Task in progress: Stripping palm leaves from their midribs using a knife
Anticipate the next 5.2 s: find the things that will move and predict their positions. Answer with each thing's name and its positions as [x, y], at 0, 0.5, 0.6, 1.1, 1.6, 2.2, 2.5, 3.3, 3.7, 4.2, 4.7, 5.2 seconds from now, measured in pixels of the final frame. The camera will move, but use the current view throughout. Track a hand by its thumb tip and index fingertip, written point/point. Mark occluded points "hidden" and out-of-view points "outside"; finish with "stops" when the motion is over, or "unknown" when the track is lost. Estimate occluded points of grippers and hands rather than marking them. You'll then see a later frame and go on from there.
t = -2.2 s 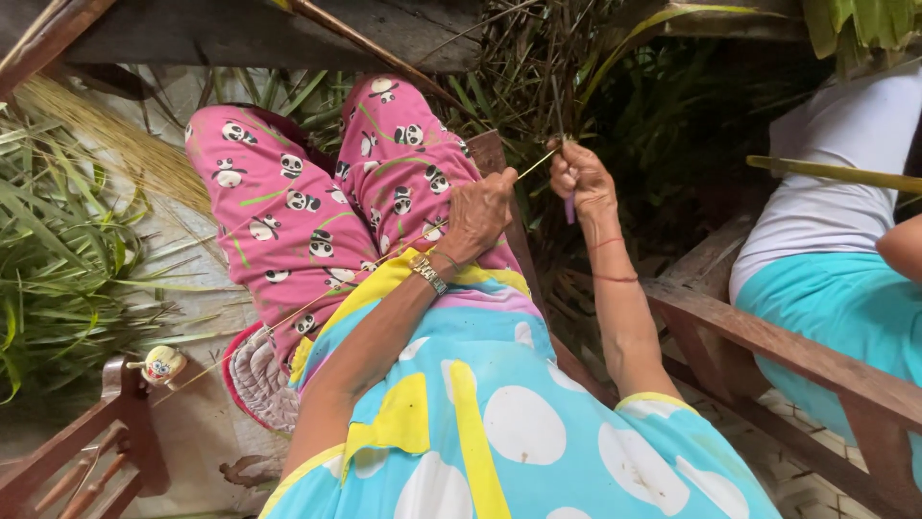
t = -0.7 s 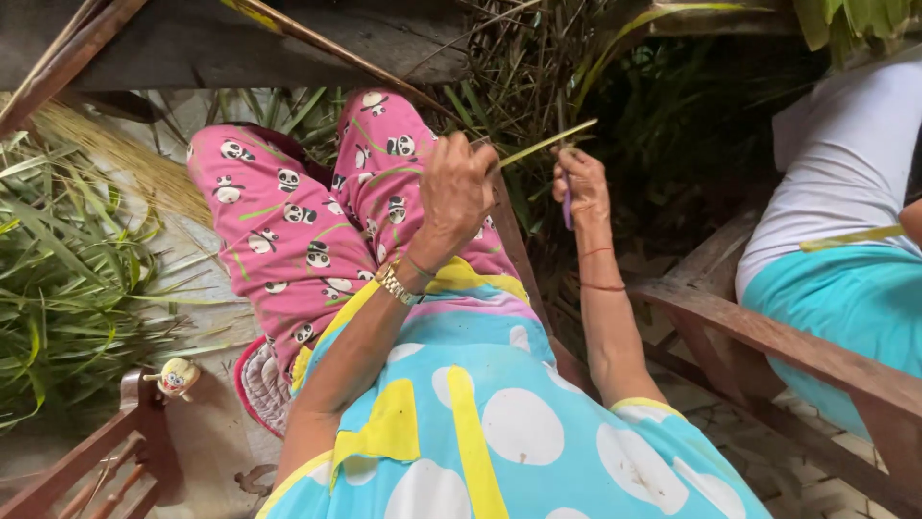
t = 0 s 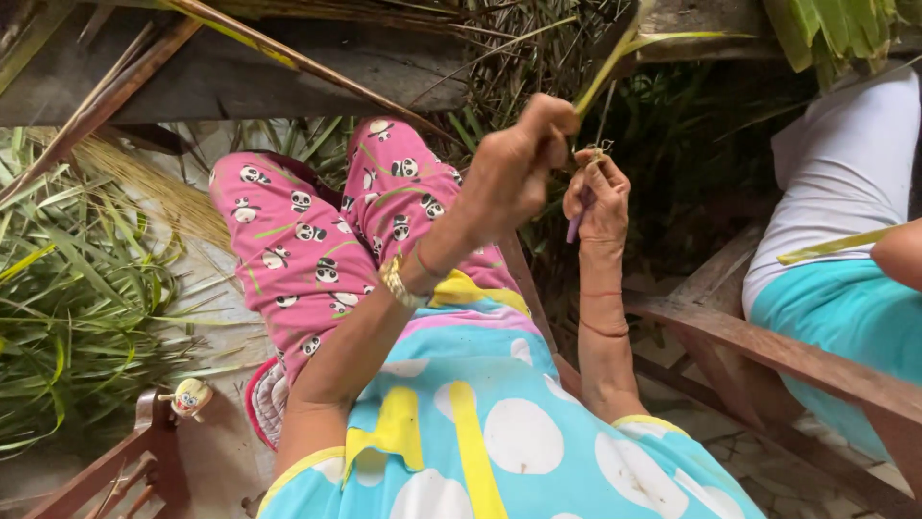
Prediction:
purple-handled knife: [592, 166] [573, 152] [558, 163] [522, 191] [567, 162] [601, 151] [635, 170] [592, 231] [567, 246] [544, 204] [567, 248] [526, 205]
thin yellow-green palm midrib: [594, 89] [641, 107] [641, 102] [628, 104] [624, 124] [562, 166] [456, 217] [221, 348] [234, 303] hidden hidden hidden
left hand: [533, 156]/[567, 131] [506, 202]/[513, 204] [505, 200]/[512, 203] [503, 196]/[507, 199] [469, 224]/[471, 227] [368, 263]/[376, 265] [293, 288]/[297, 286] [250, 369]/[252, 374] [286, 322]/[285, 318] [253, 297]/[252, 294] [257, 288]/[253, 279] [209, 278]/[195, 268]
right hand: [590, 163]/[577, 157] [570, 152]/[561, 141] [551, 169]/[544, 153] [518, 193]/[509, 179] [569, 162]/[552, 155] [603, 148]/[586, 140] [627, 176]/[620, 139] [586, 212]/[577, 218] [557, 232]/[552, 235] [538, 211]/[536, 204] [560, 223]/[561, 230] [514, 203]/[518, 202]

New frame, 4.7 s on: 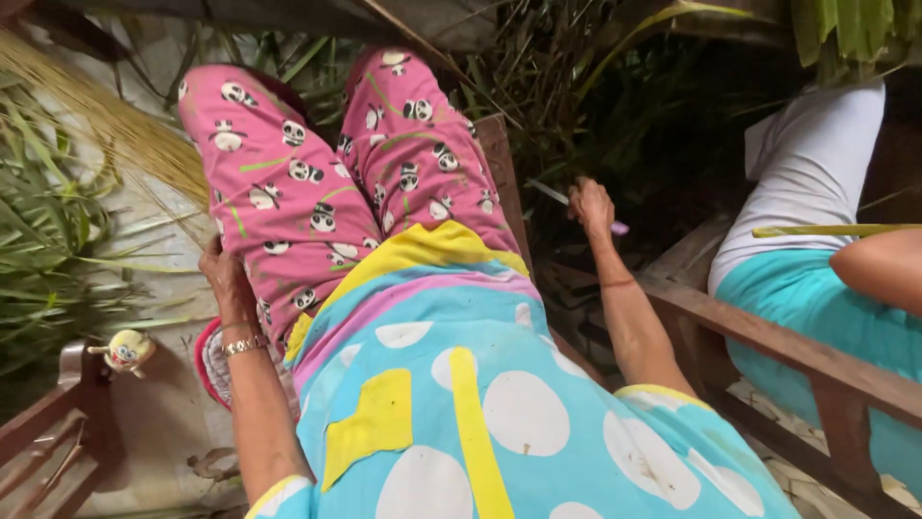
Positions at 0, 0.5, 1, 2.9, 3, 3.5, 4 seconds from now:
purple-handled knife: [575, 205] [549, 153] [484, 46] outside outside [528, 151] [522, 151]
long green palm leaflet with brown end: [396, 22] [396, 22] outside outside outside outside outside
left hand: [245, 230]/[238, 220] [194, 211]/[176, 199] [294, 137]/[292, 121] [250, 14]/outside [320, 31]/[323, 2] [442, 99]/[434, 105] [450, 108]/[445, 111]
right hand: [571, 178]/[569, 186] [539, 150]/[539, 150] [467, 55]/[472, 44] outside outside [520, 165]/[526, 140] [513, 164]/[516, 141]

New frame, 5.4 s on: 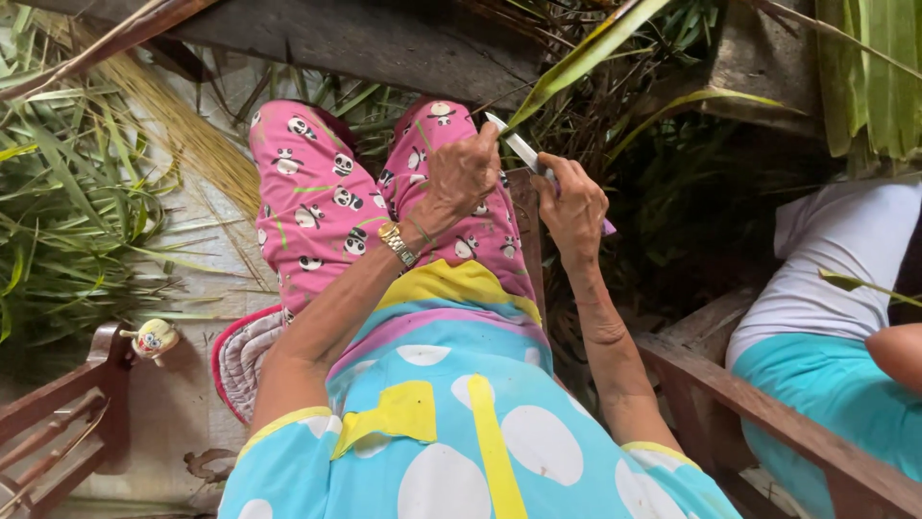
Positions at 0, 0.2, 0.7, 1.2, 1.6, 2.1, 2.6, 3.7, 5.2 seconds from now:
purple-handled knife: [543, 169] [537, 155] [630, 87] [694, 88] [743, 98] [802, 151] [743, 208] [631, 196] [581, 257]
long green palm leaflet with brown end: [605, 40] [583, 41] [612, 88] [595, 123] [559, 148] [546, 133] [556, 50] [676, 146] [562, 98]
left hand: [492, 152]/[492, 144] [487, 146]/[488, 138] [462, 188]/[463, 188] [424, 203]/[420, 205] [374, 215]/[377, 213] [229, 171]/[229, 163] [449, 161]/[451, 146] [607, 201]/[606, 198] [526, 148]/[532, 148]
right hand: [533, 177]/[539, 155] [531, 164]/[536, 142] [625, 104]/[633, 87] [685, 99]/[697, 79] [742, 116]/[746, 94] [795, 155]/[799, 152] [738, 204]/[736, 198] [619, 190]/[619, 201] [571, 244]/[558, 242]

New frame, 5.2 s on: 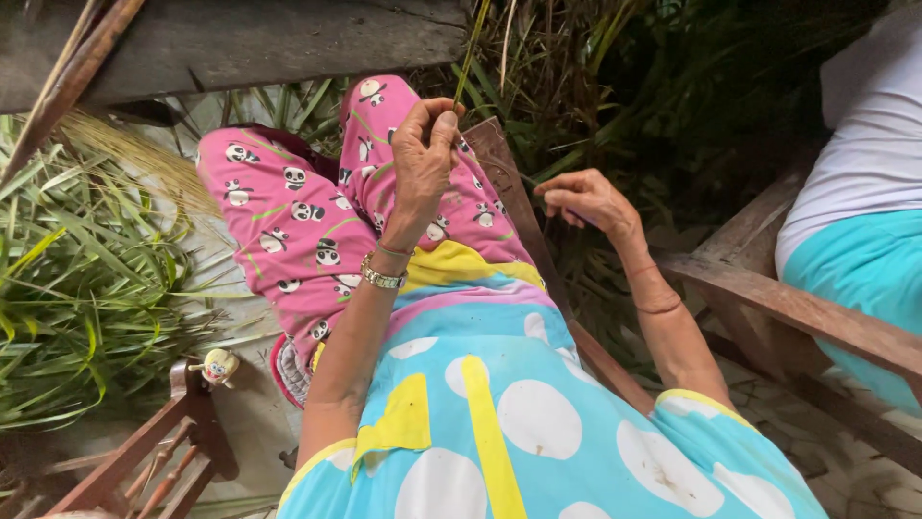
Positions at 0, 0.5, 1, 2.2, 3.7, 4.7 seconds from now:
purple-handled knife: [562, 206] [563, 147] [516, 164] [514, 146] [567, 81] [621, 63]
long green palm leaflet with brown end: [473, 43] [479, 52] [566, 39] outside [575, 56] [528, 139]
left hand: [452, 112]/[459, 111] [453, 124]/[460, 122] [498, 146]/[500, 142] [503, 137]/[507, 133] [447, 232]/[450, 232] [346, 305]/[344, 311]
right hand: [547, 195]/[535, 195] [567, 154]/[558, 145] [514, 168]/[511, 137] [515, 150]/[519, 130] [568, 74]/[566, 59] [626, 54]/[619, 43]

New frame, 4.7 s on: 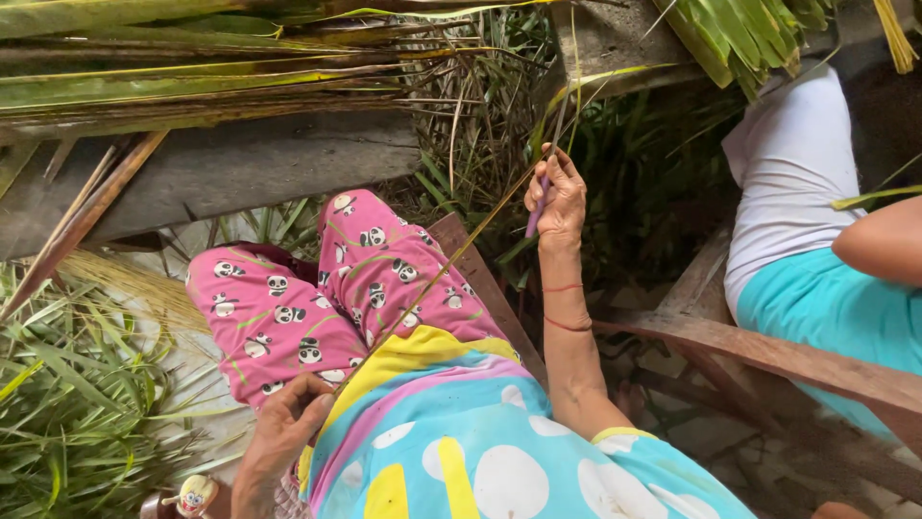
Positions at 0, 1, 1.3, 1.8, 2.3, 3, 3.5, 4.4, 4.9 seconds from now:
purple-handled knife: [549, 161] [571, 162] [593, 157] [626, 180] [560, 208] [494, 234] [494, 231] [494, 228] [506, 228]
long green palm leaflet with brown end: [483, 228] [415, 281] [398, 291] [268, 283] [457, 77] [617, 83] [632, 72] [610, 76] [611, 76]
left hand: [331, 399]/[330, 404] [231, 445]/[230, 455] [184, 475]/[185, 478] [131, 483]/[133, 477] [330, 283]/[329, 274] [489, 228]/[485, 221] [491, 232]/[482, 229] [492, 232]/[495, 226] [499, 233]/[502, 230]
right hand: [551, 155]/[544, 147] [572, 155]/[567, 147] [593, 152]/[588, 145] [619, 190]/[621, 184] [555, 221]/[559, 204] [493, 246]/[490, 220] [492, 242]/[491, 219] [491, 235]/[492, 222] [504, 228]/[502, 217]

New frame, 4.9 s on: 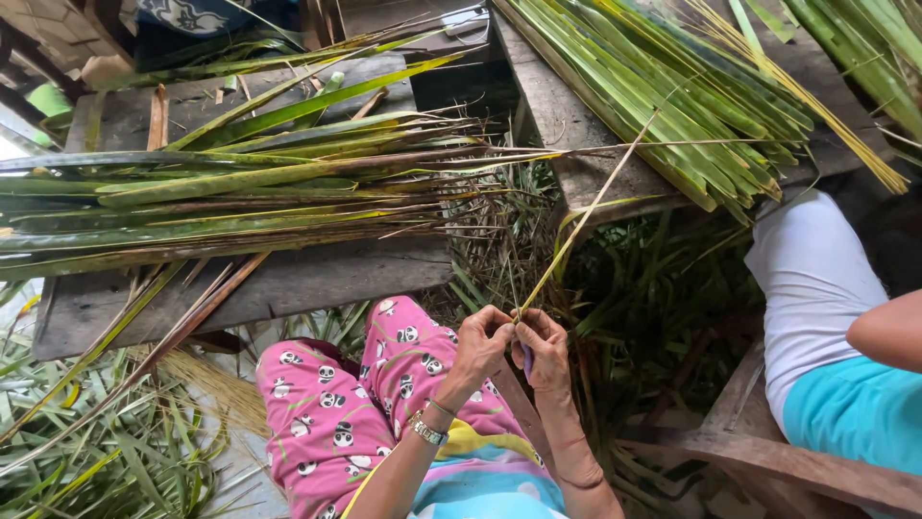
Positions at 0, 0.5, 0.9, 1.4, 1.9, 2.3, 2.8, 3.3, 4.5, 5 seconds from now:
purple-handled knife: [519, 323] [528, 315] [550, 308] [565, 294] [560, 296] [575, 287] [572, 283] [570, 278] [578, 275] [598, 275]
long green palm leaflet with brown end: [594, 203] [598, 201] [602, 207] [609, 220] [582, 256] [580, 274] [558, 294] [535, 315] [494, 356] hidden
left hand: [514, 328]/[516, 325] [515, 332]/[517, 329] [518, 345]/[518, 342] [504, 370]/[504, 368] [489, 386]/[490, 383] [476, 404]/[477, 401] [433, 444]/[430, 449] [403, 474]/[402, 476] outside unknown
right hand: [516, 323]/[514, 314] [523, 317]/[522, 309] [545, 302]/[543, 294] [564, 287]/[558, 282] [561, 286]/[557, 281] [573, 282]/[567, 279] [570, 280]/[563, 279] [567, 276]/[561, 275] [578, 268]/[572, 267] [596, 267]/[592, 267]

